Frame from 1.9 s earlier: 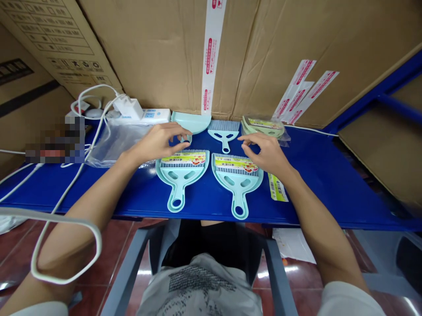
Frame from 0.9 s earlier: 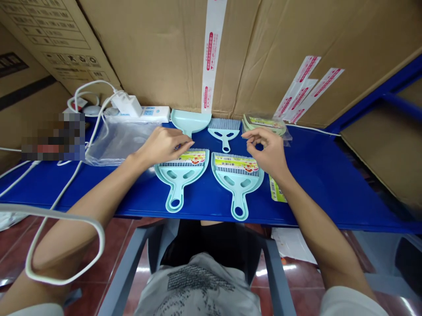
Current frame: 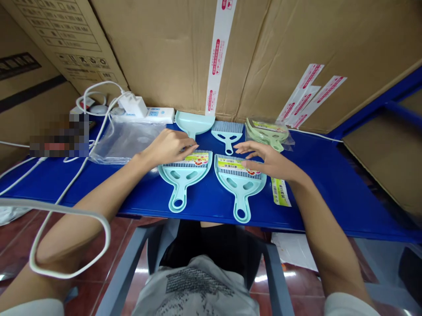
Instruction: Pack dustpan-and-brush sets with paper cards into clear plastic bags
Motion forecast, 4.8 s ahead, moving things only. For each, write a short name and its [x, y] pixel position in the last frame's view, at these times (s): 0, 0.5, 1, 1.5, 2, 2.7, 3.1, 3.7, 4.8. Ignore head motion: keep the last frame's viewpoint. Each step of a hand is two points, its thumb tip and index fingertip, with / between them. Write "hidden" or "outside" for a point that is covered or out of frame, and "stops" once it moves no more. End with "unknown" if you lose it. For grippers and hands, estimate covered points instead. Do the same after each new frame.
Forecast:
light blue dustpan-and-brush set with card: [240, 179] [239, 180] [237, 186] [236, 185] [236, 184] [237, 184] [252, 180] [215, 142] [207, 159]
left hand: [196, 147]/[191, 151] [196, 148]/[193, 150] [197, 149]/[195, 151] [197, 149]/[195, 151] [199, 150]/[196, 152] [200, 151]/[198, 153] [206, 147]/[203, 154] [208, 155]/[208, 143] [194, 158]/[208, 148]
right hand: [241, 165]/[234, 149] [249, 205]/[232, 150] [250, 208]/[231, 150] [250, 207]/[235, 147] [253, 209]/[234, 149] [238, 232]/[230, 223] [257, 230]/[245, 223] [222, 164]/[219, 153] [230, 173]/[216, 137]

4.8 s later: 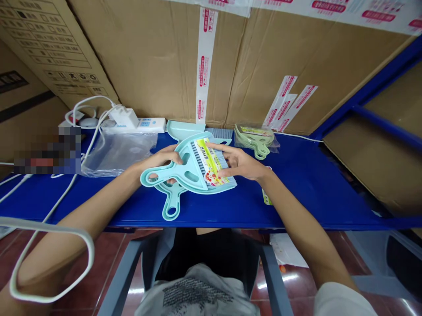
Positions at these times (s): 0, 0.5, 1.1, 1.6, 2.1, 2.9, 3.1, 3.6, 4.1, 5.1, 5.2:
light blue dustpan-and-brush set with card: [198, 166] [209, 136] [218, 133] [218, 132] [243, 107] [223, 172] [215, 183] [207, 191] [181, 173] [206, 143] [209, 144]
clear plastic bag: hidden hidden [129, 154] [135, 154] [147, 175] [187, 218] [176, 221] [179, 222] [147, 190] [195, 147] [199, 148]
left hand: [185, 165]/[198, 155] [148, 137]/[138, 127] [140, 150]/[124, 140] [128, 138]/[125, 130] [175, 144]/[172, 136] [198, 178]/[201, 177] [200, 181]/[202, 178] [193, 177]/[198, 172] [122, 93]/[144, 110] [172, 138]/[175, 139] [174, 139]/[176, 140]
right hand: [220, 178]/[205, 144] [225, 153]/[227, 121] [230, 146]/[237, 114] [230, 146]/[237, 115] [252, 132]/[263, 99] [250, 179]/[227, 146] [237, 189]/[212, 158] [231, 192]/[205, 160] [205, 185]/[198, 147] [233, 137]/[239, 123] [238, 133]/[232, 128]

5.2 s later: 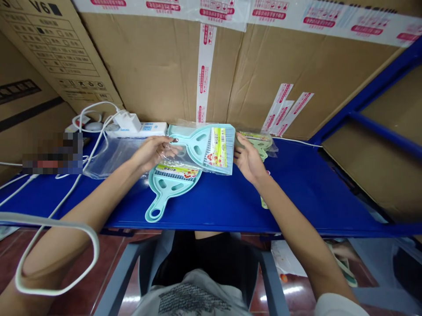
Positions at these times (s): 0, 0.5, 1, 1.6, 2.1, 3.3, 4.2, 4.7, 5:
light blue dustpan-and-brush set with card: [208, 147] [206, 147] [205, 148] [206, 154] [205, 156] [204, 149] [209, 151] stops
clear plastic bag: [198, 151] [206, 153] [206, 152] [207, 157] [206, 159] [206, 154] [210, 154] stops
left hand: [174, 142]/[176, 143] [172, 140]/[175, 140] [172, 144]/[177, 142] [173, 147]/[176, 144] [173, 148]/[178, 145] [171, 145]/[175, 142] [175, 146]/[181, 139] [174, 151]/[178, 145] [175, 152]/[179, 145]
right hand: [235, 136]/[231, 132] [235, 141]/[239, 137] [232, 143]/[232, 142] [225, 150]/[226, 146] [227, 147]/[222, 145] [232, 147]/[238, 130] [237, 133]/[234, 143] [241, 132]/[232, 141] [229, 145]/[233, 141]

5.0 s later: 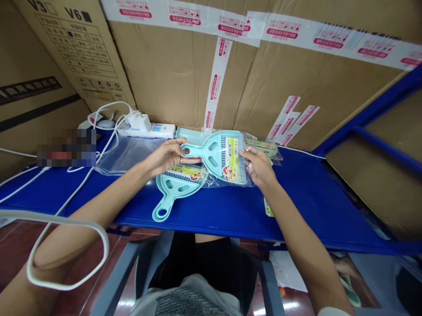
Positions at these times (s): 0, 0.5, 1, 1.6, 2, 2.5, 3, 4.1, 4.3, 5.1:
light blue dustpan-and-brush set with card: [220, 156] [230, 146] [245, 145] [258, 145] stops
light blue dustpan-and-brush set with card: [178, 184] [178, 184] [178, 184] [178, 184] [178, 184] [178, 184] [178, 182] [203, 201] [203, 198] [214, 180]
clear plastic bag: [221, 160] [231, 149] [247, 147] [259, 145] stops
left hand: [186, 155]/[189, 148] [202, 167]/[205, 163] [197, 157]/[198, 157] [199, 159]/[198, 159] [197, 155]/[196, 155] [182, 146]/[184, 145] [174, 154]/[171, 157] [200, 172]/[201, 172] [201, 169]/[202, 169] [168, 150]/[160, 145]
right hand: [237, 151]/[240, 147] [247, 145]/[249, 140] unknown

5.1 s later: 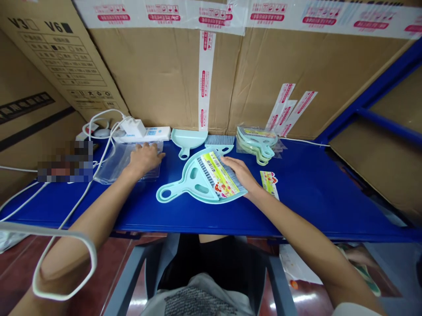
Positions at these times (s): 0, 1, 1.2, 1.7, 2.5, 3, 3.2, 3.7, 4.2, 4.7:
light blue dustpan-and-brush set with card: [208, 179] [244, 139] [249, 141] [236, 165] [203, 201] [206, 199] [205, 194] [208, 186] [200, 192] [208, 160]
clear plastic bag: [129, 162] [162, 165] [186, 195] [188, 209] [176, 216] [180, 221] [181, 216] [190, 205] [180, 203] [186, 159]
left hand: [164, 153]/[157, 148] [173, 148]/[174, 146] [196, 180]/[203, 168] [194, 181]/[193, 185] [201, 184]/[201, 180] [196, 177]/[197, 166] [197, 169]/[197, 161] [190, 166]/[190, 166] [194, 164]/[193, 161] [164, 131]/[163, 129]
right hand: [218, 159]/[218, 164] [256, 135]/[258, 132] [258, 135]/[262, 132] [239, 154]/[240, 148] [204, 186]/[207, 178] [207, 182]/[208, 176] [208, 182]/[209, 176] [213, 175]/[211, 171] [209, 195]/[201, 170] [218, 169]/[223, 140]

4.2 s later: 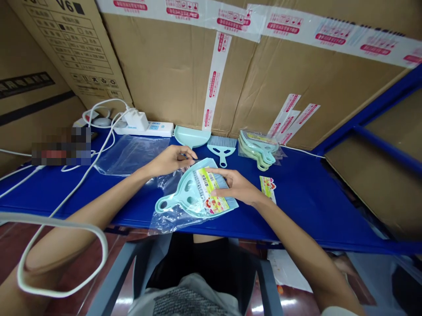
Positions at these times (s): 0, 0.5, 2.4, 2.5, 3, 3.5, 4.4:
light blue dustpan-and-brush set with card: [202, 191] [213, 160] [217, 162] [218, 162] [215, 156] stops
clear plastic bag: [180, 201] [190, 157] [200, 163] [202, 162] [217, 160] stops
left hand: [197, 163]/[197, 160] [171, 127]/[170, 125] [194, 147]/[198, 149] [194, 147]/[198, 150] [188, 140]/[192, 144] stops
right hand: [212, 195]/[204, 169] [223, 170]/[228, 142] [242, 149]/[232, 150] [241, 150]/[233, 152] [248, 147]/[242, 146] [242, 153]/[254, 143] [228, 166]/[226, 150]

